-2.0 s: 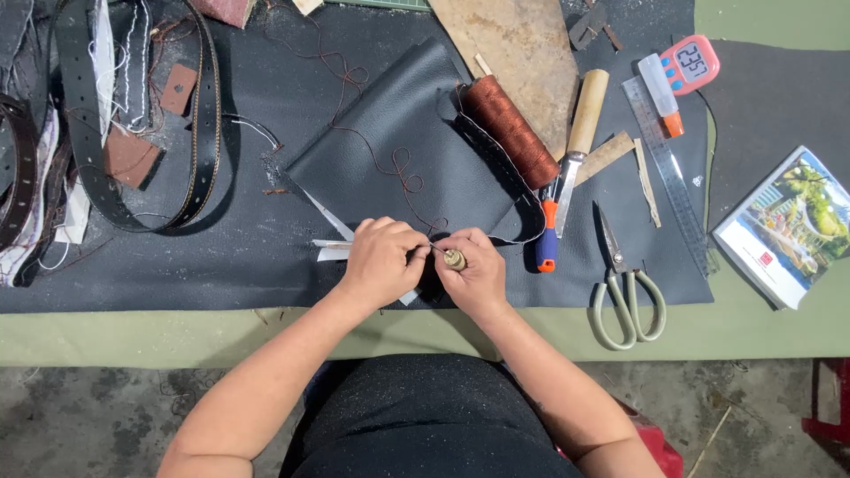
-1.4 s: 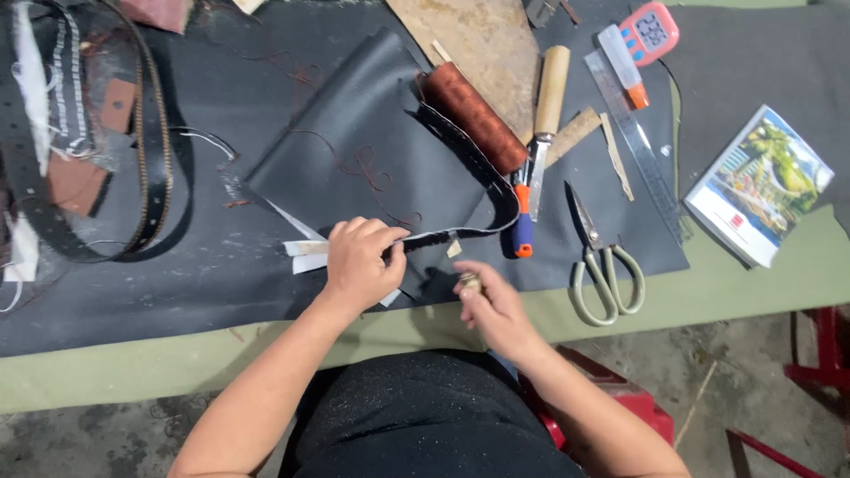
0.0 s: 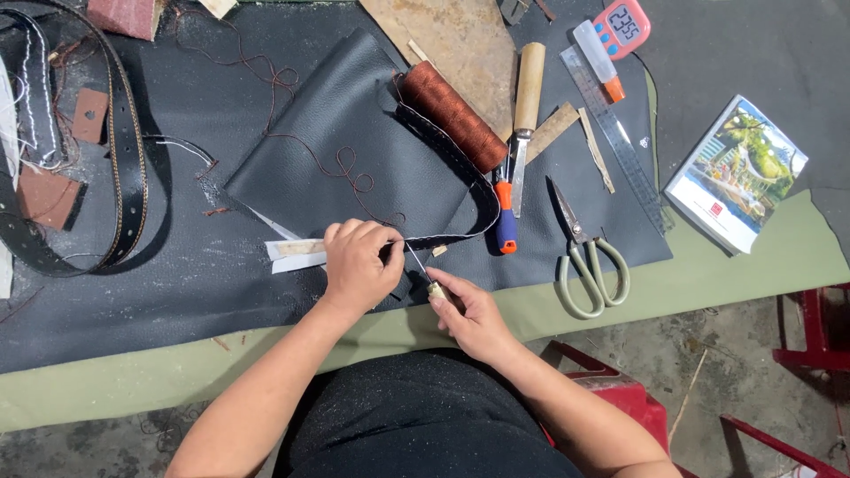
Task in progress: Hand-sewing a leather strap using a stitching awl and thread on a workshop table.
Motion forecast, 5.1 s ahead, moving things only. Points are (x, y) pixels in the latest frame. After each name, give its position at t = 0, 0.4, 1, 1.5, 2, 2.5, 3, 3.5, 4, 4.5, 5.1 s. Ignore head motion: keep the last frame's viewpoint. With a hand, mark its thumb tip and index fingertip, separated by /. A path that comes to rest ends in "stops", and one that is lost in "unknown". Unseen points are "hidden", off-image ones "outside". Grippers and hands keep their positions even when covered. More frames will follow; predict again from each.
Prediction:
left hand: (399, 242)/(400, 242) (399, 241)/(400, 241) (399, 243)/(399, 243) (400, 245)/(399, 245) (399, 244)/(397, 246) (398, 244)/(396, 246) (398, 244)/(396, 247) (398, 245)/(398, 248) (390, 236)/(395, 235) (393, 239)/(403, 214) (399, 249)/(397, 241)

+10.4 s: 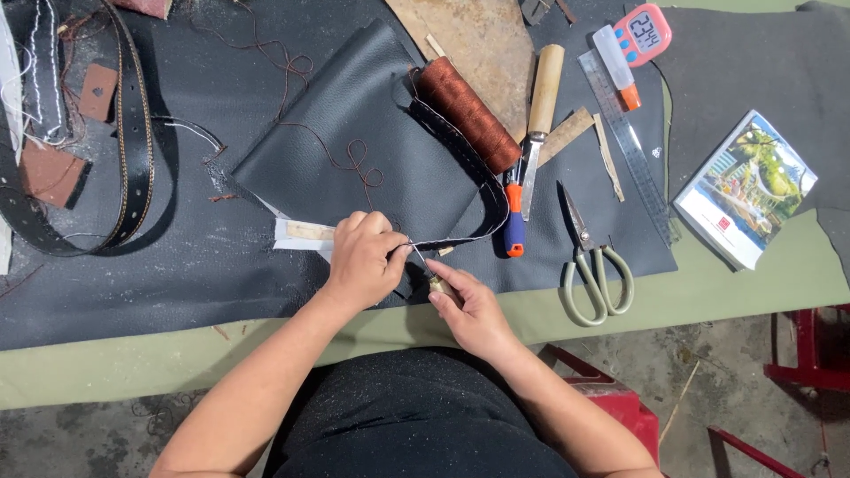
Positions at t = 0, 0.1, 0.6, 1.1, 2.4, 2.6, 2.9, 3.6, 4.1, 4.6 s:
wooden-handled stitching awl: (437, 284) (437, 284) (442, 287) (444, 288) (448, 291) (451, 300) (452, 289) (452, 301) (450, 315) (458, 292)
right hand: (435, 292)/(431, 261) (435, 293)/(430, 261) (437, 298)/(431, 267) (440, 300)/(433, 269) (445, 302)/(439, 274) (452, 295)/(434, 279) (447, 295)/(441, 277) (456, 296)/(437, 285) (452, 322)/(437, 307) (453, 302)/(448, 278)

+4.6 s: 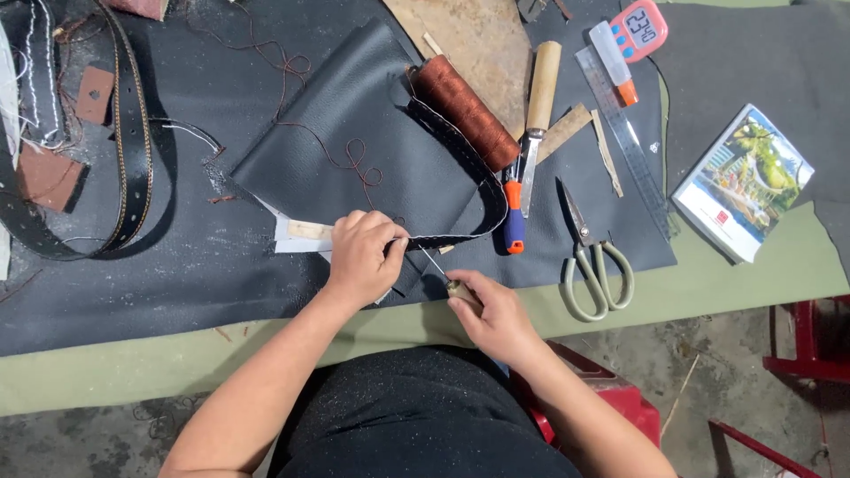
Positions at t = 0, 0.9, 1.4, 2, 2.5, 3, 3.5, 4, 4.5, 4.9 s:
wooden-handled stitching awl: (458, 289) (404, 207) (441, 189) (449, 288) (445, 286) (435, 285) stops
black leather strap with white lining: (483, 234) (492, 187) (457, 241) (483, 234) stops
left hand: (405, 239)/(404, 241) (407, 247)/(399, 258) (406, 247)/(404, 241) (404, 243)/(403, 245) (405, 246)/(403, 244) (403, 245)/(403, 250) (390, 222)/(398, 219) (402, 234)/(407, 233) (398, 226)/(405, 231) (390, 231)/(400, 235)
right hand: (453, 299)/(448, 276) (402, 241)/(394, 225) (434, 200)/(433, 170) (452, 297)/(441, 271) (447, 295)/(436, 270) (438, 291)/(424, 259) stops

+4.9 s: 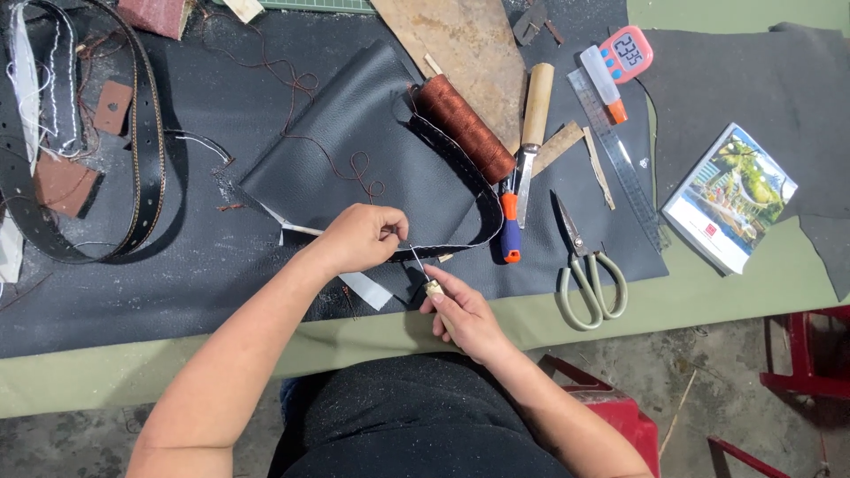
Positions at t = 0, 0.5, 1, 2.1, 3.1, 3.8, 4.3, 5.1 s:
wooden-handled stitching awl: (433, 288) (433, 288) (433, 290) (443, 295) (451, 313) (413, 254) (473, 262) (691, 295)
long loose brown thread: (361, 178) (362, 178) (362, 178) (363, 175) (363, 175) (361, 172) (336, 161) (481, 263)
right hand: (436, 295)/(426, 265) (436, 293)/(426, 265) (436, 296)/(426, 267) (448, 305)/(436, 277) (453, 324)/(444, 287) (404, 264)/(414, 262) (446, 280)/(450, 282) unknown

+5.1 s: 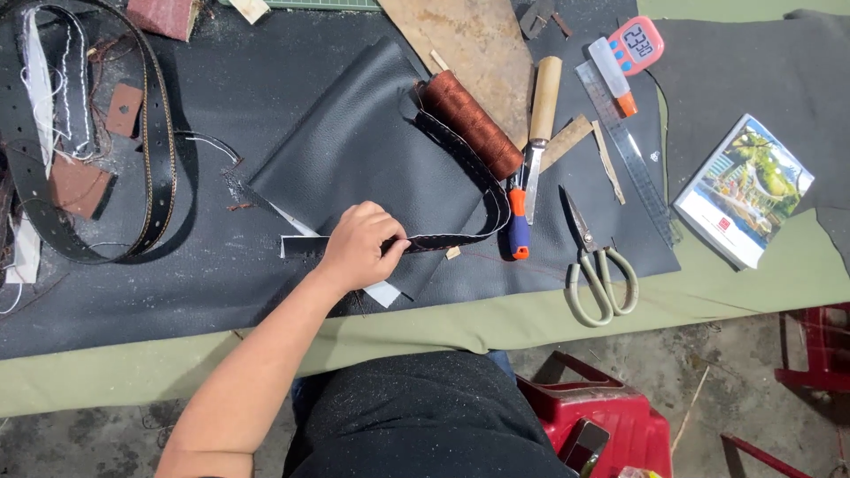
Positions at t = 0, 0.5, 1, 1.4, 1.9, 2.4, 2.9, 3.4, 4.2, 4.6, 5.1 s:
wooden-handled stitching awl: (703, 289) (832, 307) (481, 249) (477, 259) (463, 265) (410, 324) (409, 323) (416, 288) (554, 159) (661, 156) (489, 239)
black leather strap with white lining: (483, 235) (483, 240) (464, 246) (463, 254) (450, 261) (416, 305) (406, 314) (413, 314) (426, 270) (385, 242) (263, 250)
long loose brown thread: (489, 258) (540, 293) (480, 322) stops
left hand: (405, 241)/(399, 243) (389, 250)/(385, 233) (363, 253)/(364, 250) (313, 256)/(296, 229) (308, 244)/(288, 213) (325, 246)/(260, 211) (297, 269)/(283, 233) (310, 250)/(312, 242) (440, 302)/(444, 277) (230, 357)/(251, 310) (63, 269)/(42, 249)

